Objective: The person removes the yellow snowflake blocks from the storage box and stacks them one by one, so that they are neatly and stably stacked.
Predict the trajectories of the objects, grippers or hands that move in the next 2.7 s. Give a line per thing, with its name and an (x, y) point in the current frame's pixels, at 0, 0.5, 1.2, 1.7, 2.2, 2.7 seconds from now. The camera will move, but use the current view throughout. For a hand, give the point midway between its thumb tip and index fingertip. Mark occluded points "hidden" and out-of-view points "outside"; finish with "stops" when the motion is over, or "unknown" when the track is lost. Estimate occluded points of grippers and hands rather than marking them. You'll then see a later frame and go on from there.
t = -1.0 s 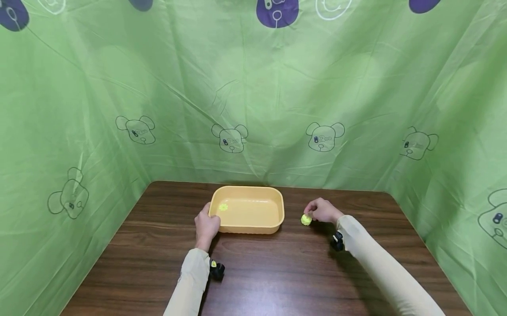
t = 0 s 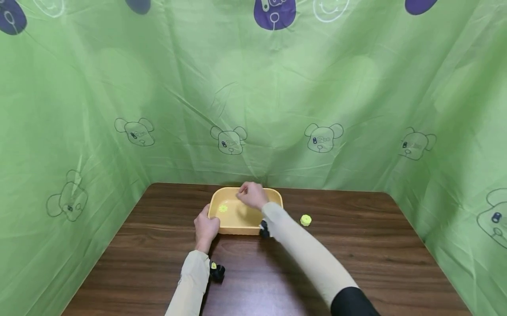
yellow snowflake block: (223, 209) (225, 210) (229, 212) (270, 177) (308, 195) (308, 218)
right hand: (236, 196) (221, 208) (228, 213) (269, 177) (308, 193) (307, 216)

